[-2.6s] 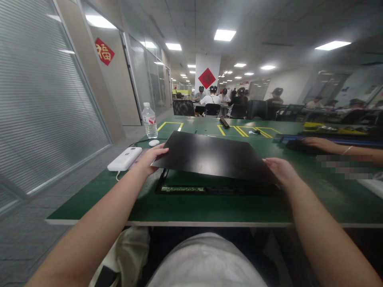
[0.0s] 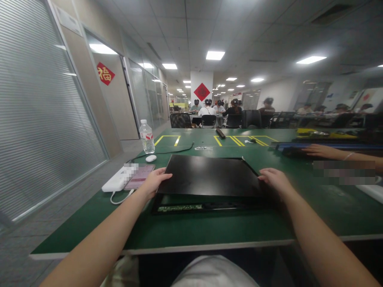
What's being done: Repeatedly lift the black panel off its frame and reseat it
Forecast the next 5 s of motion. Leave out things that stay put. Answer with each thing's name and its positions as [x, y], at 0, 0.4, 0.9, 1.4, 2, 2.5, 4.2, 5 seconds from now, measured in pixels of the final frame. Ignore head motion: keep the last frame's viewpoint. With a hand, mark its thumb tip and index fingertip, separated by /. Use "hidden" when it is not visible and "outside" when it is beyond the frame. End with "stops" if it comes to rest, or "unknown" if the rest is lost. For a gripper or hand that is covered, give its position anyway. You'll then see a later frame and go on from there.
left hand: [176, 176]/[174, 170] [176, 178]/[175, 173] [177, 179]/[175, 174] [177, 178]/[175, 174] [174, 173]/[174, 169] [176, 177]/[175, 174] [171, 180]/[173, 181] [166, 184]/[174, 181]

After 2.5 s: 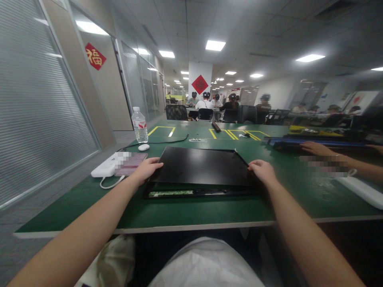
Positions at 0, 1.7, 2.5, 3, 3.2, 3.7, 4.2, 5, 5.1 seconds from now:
left hand: [168, 165]/[167, 162] [162, 168]/[165, 168] [158, 172]/[165, 169] [157, 170]/[165, 169] [157, 169]/[165, 169] [158, 169]/[166, 170] [158, 168]/[166, 168] [165, 189]/[172, 169] [164, 190]/[172, 169]

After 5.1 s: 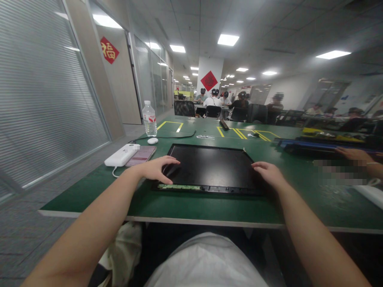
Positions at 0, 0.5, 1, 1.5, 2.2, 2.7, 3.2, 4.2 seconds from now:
left hand: [171, 184]/[180, 163] [172, 183]/[183, 164] [174, 180]/[181, 164] [169, 163]/[167, 162] [169, 160]/[172, 158] unknown

